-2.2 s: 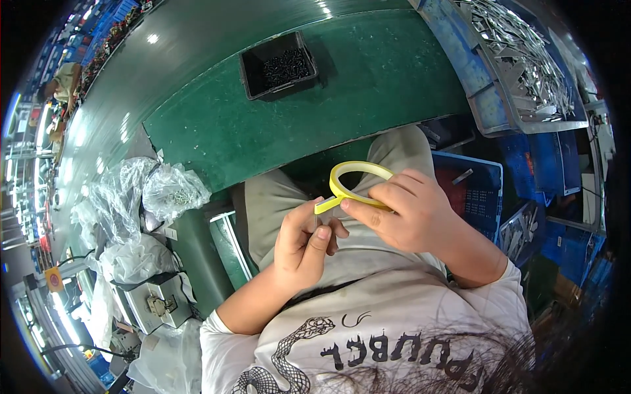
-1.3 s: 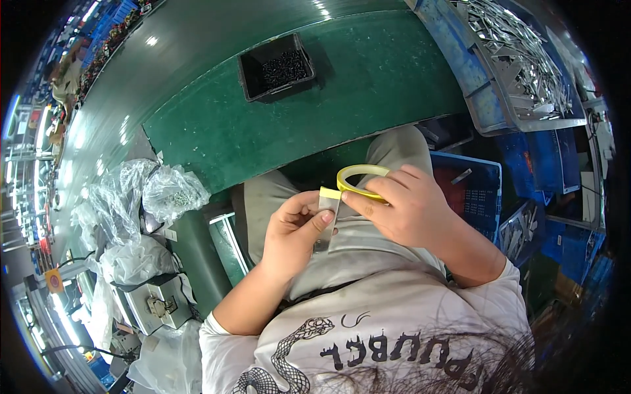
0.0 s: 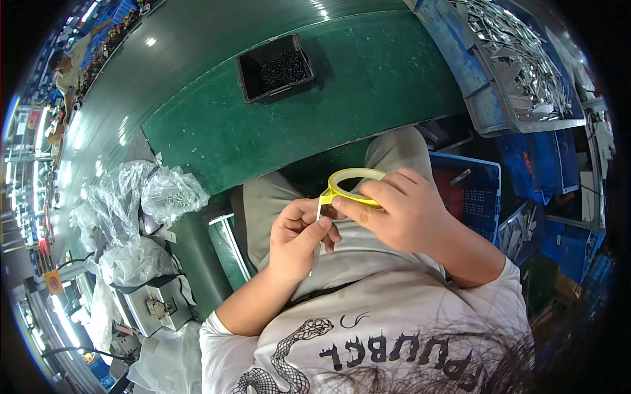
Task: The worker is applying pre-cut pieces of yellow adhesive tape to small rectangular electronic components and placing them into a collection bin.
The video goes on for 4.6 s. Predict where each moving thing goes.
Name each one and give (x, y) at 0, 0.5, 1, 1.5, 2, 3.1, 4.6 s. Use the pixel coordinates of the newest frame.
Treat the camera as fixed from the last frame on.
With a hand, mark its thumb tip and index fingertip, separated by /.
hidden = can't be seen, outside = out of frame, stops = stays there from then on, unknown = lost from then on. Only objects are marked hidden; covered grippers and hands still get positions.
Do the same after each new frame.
yellow tape roll: (360, 187) (363, 190) (363, 190) (359, 189) (357, 160) (325, 48) (364, 58)
flat silver metal strip: (317, 234) (318, 238) (320, 237) (319, 235) (315, 205) (303, 98) (303, 184)
left hand: (322, 221)/(325, 206) (317, 223)/(325, 210) (317, 223)/(327, 212) (312, 219)/(321, 211) (315, 164)/(313, 179) (295, 49)/(291, 63) (312, 144)/(309, 157)
right hand: (362, 216)/(340, 201) (366, 215)/(342, 202) (362, 214)/(340, 201) (361, 215)/(337, 200) (355, 183)/(329, 169) (328, 56)/(308, 55) (359, 172)/(356, 150)

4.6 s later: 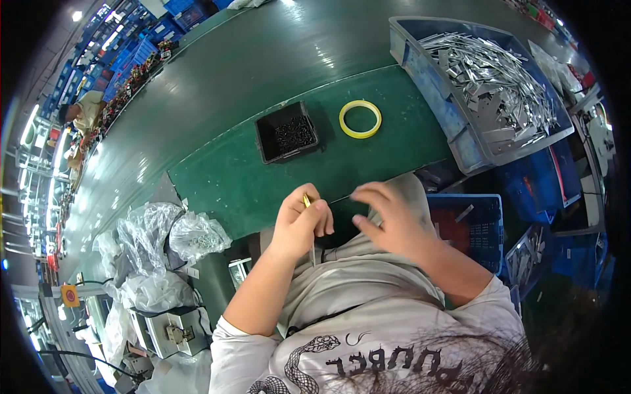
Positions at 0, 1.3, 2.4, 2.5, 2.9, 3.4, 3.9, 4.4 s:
yellow tape roll: (360, 119) (360, 119) (360, 119) (359, 118) (357, 185) (367, 231) (359, 234) (357, 235)
flat silver metal strip: hidden hidden (271, 252) (276, 256) (288, 249) (318, 264) (325, 266) (326, 267)
left hand: (317, 200)/(315, 210) (322, 241)/(323, 239) (270, 232)/(288, 236) (277, 236)/(292, 243) (304, 241)/(307, 249) (320, 247)/(338, 247) (335, 265)/(345, 257) (337, 273)/(344, 259)
right hand: (358, 221)/(354, 202) (492, 119)/(486, 108) (335, 152)/(341, 141) (352, 135)/(358, 125) (367, 210)/(363, 205) (372, 250)/(372, 256) (374, 251)/(372, 259) (370, 256)/(372, 260)

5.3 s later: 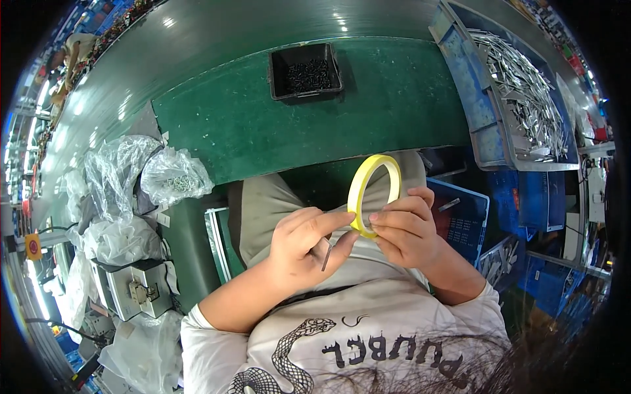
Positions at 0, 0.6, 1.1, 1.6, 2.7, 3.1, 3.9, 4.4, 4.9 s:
yellow tape roll: (375, 196) (373, 197) (371, 200) (344, 209) (341, 205) (342, 211) (345, 211) stops
flat silver metal strip: (325, 249) (328, 249) (327, 238) (320, 232) (334, 263) stops
left hand: (350, 233)/(352, 216) (350, 233)/(349, 225) (347, 242)/(341, 232) (347, 243)/(352, 228) (346, 246)/(347, 238) (346, 248)/(350, 241) (354, 254)/(349, 243) (355, 252)/(352, 241) (349, 248)/(352, 239)
right hand: (374, 233)/(374, 227) (377, 233)/(374, 230) (375, 235)/(374, 232) (360, 251)/(352, 233) (363, 243)/(330, 217) (363, 245)/(329, 226) (366, 251)/(334, 230) (367, 250)/(335, 227) (364, 259)/(336, 229)

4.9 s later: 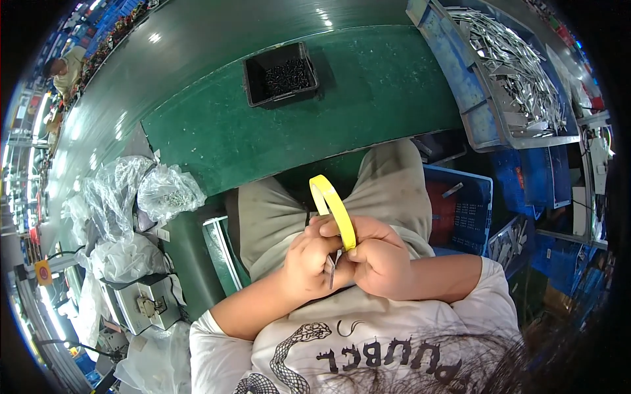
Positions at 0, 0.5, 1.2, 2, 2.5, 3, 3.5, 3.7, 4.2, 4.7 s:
yellow tape roll: (333, 212) (337, 217) (352, 202) (352, 201) (365, 195) (362, 221) (374, 207) stops
flat silver metal strip: (330, 266) (305, 249) (302, 267) (304, 253) (323, 252) (314, 234) (307, 223) (313, 223) (325, 224) (325, 225)
left hand: (341, 247)/(341, 239) (339, 248)/(327, 252) (319, 236)/(324, 222) (317, 234)/(323, 225) (329, 242)/(330, 238) (330, 242)/(328, 244) (325, 227)/(325, 212) (321, 225)/(317, 219) (331, 230)/(334, 222) (333, 230)/(333, 224)
right hand: (356, 258)/(321, 231) (349, 256)/(327, 225) (364, 239)/(351, 226) (358, 237)/(344, 223) (364, 228)/(345, 208) (349, 241)/(353, 234) (356, 228)/(360, 221) (354, 231)/(357, 222) (353, 223)/(359, 218) (353, 221)/(359, 215)

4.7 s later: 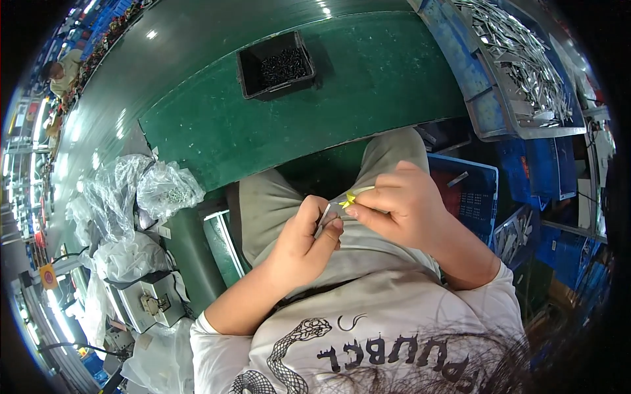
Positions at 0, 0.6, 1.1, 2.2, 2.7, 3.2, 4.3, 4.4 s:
yellow tape roll: (373, 198) (372, 197) hidden (372, 199) (375, 202) (370, 208) stops
left hand: (334, 224)/(334, 217) (335, 222)/(333, 216) (337, 225)/(330, 221) (337, 228)/(331, 223) (336, 229)/(329, 223) (340, 225)/(333, 219) (336, 230)/(335, 242) (336, 231)/(334, 242)

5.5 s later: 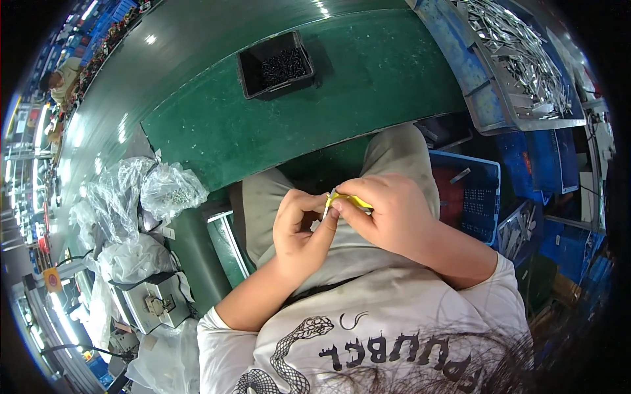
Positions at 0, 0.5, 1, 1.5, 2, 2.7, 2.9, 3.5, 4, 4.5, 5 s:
yellow tape roll: (359, 200) (364, 198) (362, 187) (361, 182) (359, 179) (356, 180) (358, 180) (360, 175) (354, 168) (352, 168) (359, 160)
flat silver metal strip: (325, 211) (327, 213) (330, 214) (330, 224) (328, 212) (332, 205) (332, 206) (333, 212) (333, 217) (336, 217) (332, 200)
left hand: (338, 213)/(329, 200) (339, 215)/(333, 209) (339, 216)/(333, 213) (336, 209)/(330, 204) (341, 200)/(325, 190) (340, 207)/(327, 186) (340, 207)/(329, 187) (339, 215)/(330, 195) (336, 220)/(332, 202) (337, 224)/(335, 205) (337, 207)/(337, 186)
right hand: (338, 207)/(345, 194) (350, 203)/(359, 194) (356, 198)/(366, 193) (352, 195)/(370, 191) (349, 191)/(370, 186) (355, 195)/(366, 192) (353, 195)/(365, 193) (351, 200)/(363, 190) (349, 202)/(359, 191) (349, 204)/(357, 192) (348, 189)/(362, 183)

